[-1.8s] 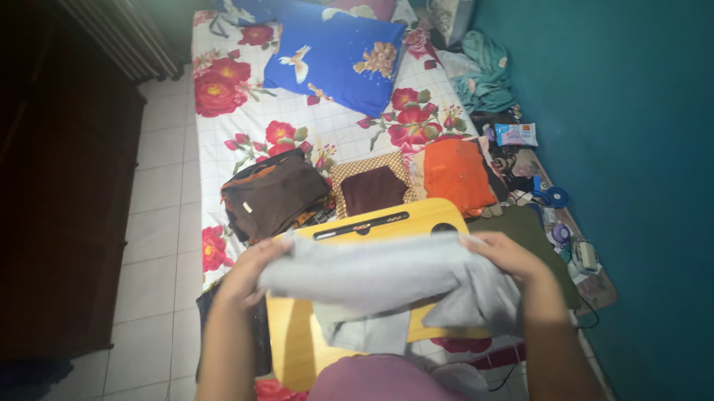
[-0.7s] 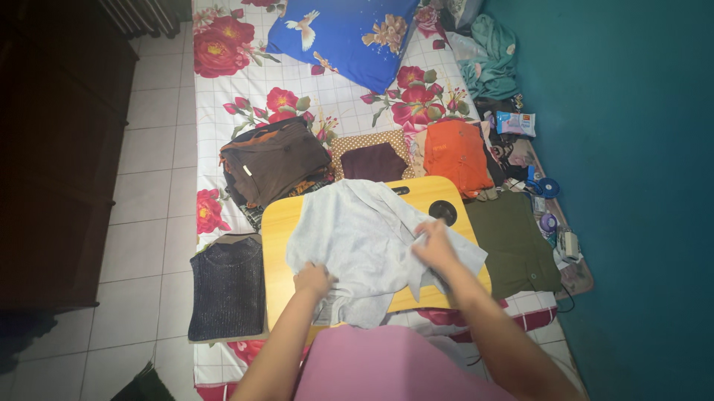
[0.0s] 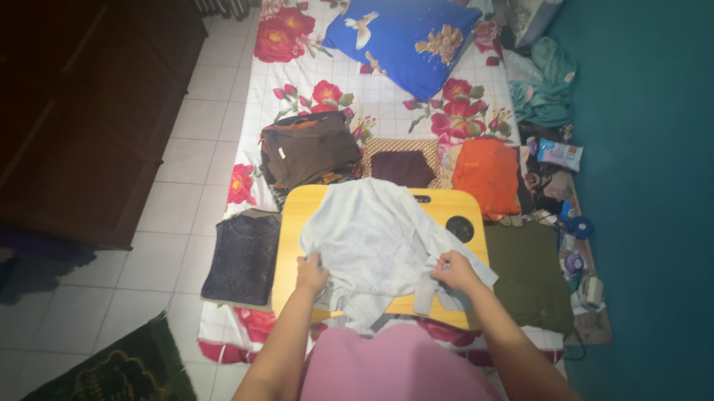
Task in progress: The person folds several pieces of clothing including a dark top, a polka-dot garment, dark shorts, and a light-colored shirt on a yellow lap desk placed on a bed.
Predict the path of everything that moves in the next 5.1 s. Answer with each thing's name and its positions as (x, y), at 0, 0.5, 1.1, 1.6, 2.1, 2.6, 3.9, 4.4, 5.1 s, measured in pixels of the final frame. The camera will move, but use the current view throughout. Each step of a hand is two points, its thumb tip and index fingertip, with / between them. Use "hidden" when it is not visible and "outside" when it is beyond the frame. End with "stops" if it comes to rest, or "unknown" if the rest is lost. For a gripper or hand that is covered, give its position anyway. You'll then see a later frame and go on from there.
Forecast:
light gray long-sleeved shirt: (374, 243) (380, 239) (374, 230) (391, 235) (383, 238) (395, 127) (386, 239) (382, 231) (383, 210)
left hand: (326, 272)/(318, 253) (331, 274)/(314, 270) (288, 247)/(300, 244) (349, 246)/(365, 259) (314, 250)/(326, 254) (207, 96)/(218, 84) (364, 291)/(354, 268) (329, 313)/(316, 293) (304, 228)/(288, 228)
right hand: (434, 276)/(443, 272) (457, 236)/(458, 222) (437, 247)/(437, 245) (412, 275)/(412, 258) (432, 256)/(431, 257) (546, 111)/(547, 97) (481, 295)/(480, 282) (482, 263)/(480, 258) (469, 225)/(473, 235)

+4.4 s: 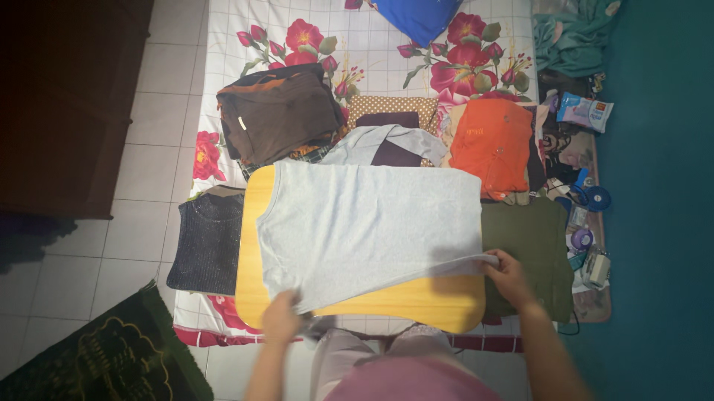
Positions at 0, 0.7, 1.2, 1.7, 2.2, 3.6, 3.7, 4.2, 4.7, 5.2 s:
light gray long-sleeved shirt: (370, 226) (372, 201) (376, 201) (356, 232) (358, 226) (348, 220) (349, 221) (334, 222) (349, 231) (355, 224)
left hand: (309, 316)/(296, 293) (281, 225)/(264, 224) (277, 218)/(267, 219) (249, 289)/(234, 281) (284, 250)/(267, 228) (290, 251)/(284, 225) (289, 252)/(284, 226) (294, 252)/(277, 228) (277, 261)/(269, 234) (267, 267)/(281, 244)
right hand: (482, 264)/(480, 257) (471, 219)/(475, 229) (473, 226)/(480, 228) (463, 272)/(473, 274) (443, 260)/(470, 250) (294, 156)/(304, 151) (298, 145)/(308, 147) (315, 101)/(312, 94) (465, 245)/(442, 241) (451, 247)/(471, 242)

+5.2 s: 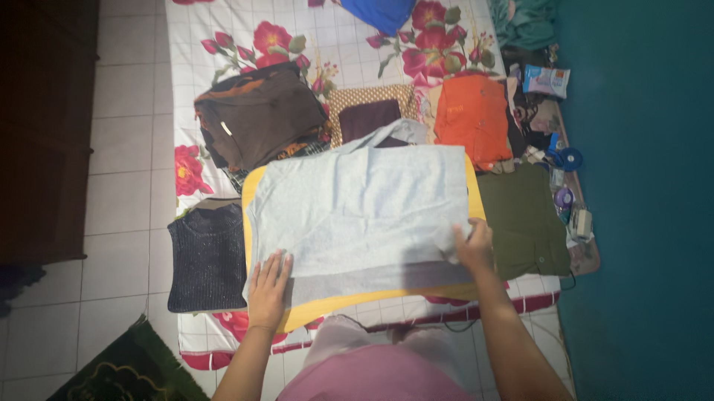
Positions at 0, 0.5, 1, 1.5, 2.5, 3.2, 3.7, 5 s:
light gray long-sleeved shirt: (359, 221) (357, 223) (355, 219) (362, 215) (367, 206) (372, 221) (363, 218) (372, 238)
left hand: (278, 283)/(289, 256) (296, 273)/(304, 246) (267, 281)/(288, 246) (310, 233)/(299, 224) (287, 245)/(271, 224) (325, 251)/(289, 241) (287, 188)/(265, 168) (267, 178)/(263, 175)
right hand: (455, 225)/(472, 217) (438, 243)/(448, 236) (475, 232)/(476, 228) (472, 237)/(482, 243) (460, 232)/(485, 217) (447, 244)/(457, 220) (437, 175)/(447, 155) (465, 179)/(464, 179)

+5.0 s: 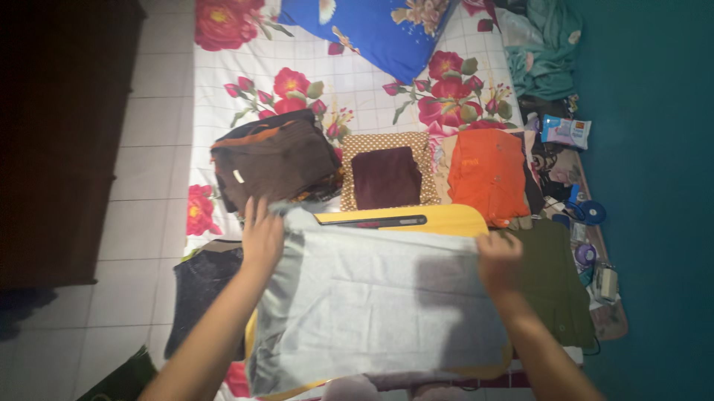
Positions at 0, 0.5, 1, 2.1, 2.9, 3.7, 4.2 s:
light gray long-sleeved shirt: (382, 299) (374, 305) (371, 310) (373, 306) (377, 312) (375, 335) (373, 318)
left hand: (279, 227)/(276, 223) (315, 324)/(298, 327) (291, 311)/(276, 310) (326, 339)/(322, 326) outside/(262, 399) (330, 361)/(311, 324) (308, 306)/(297, 303)
right hand: (483, 242)/(481, 242) (486, 295)/(487, 278) (474, 307)/(463, 284) (382, 305)/(373, 278) (371, 333)/(330, 306) (373, 315)/(347, 318) (425, 293)/(418, 288)

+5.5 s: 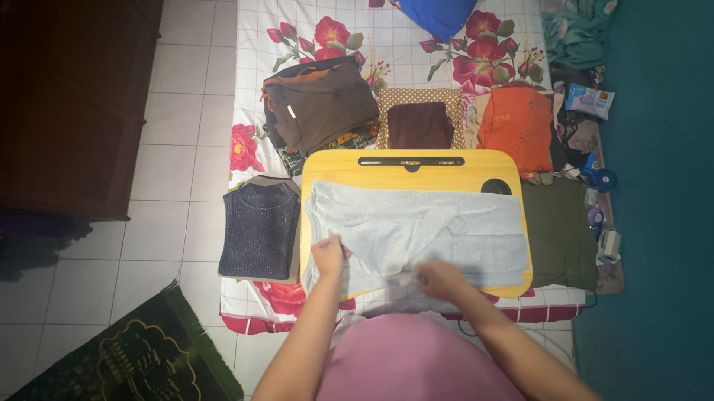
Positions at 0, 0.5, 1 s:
left hand: (338, 235)/(328, 239) (350, 243)/(349, 250) (352, 252)/(338, 247)
right hand: (421, 279)/(423, 277) (435, 210)/(444, 219) (502, 227)/(492, 226)

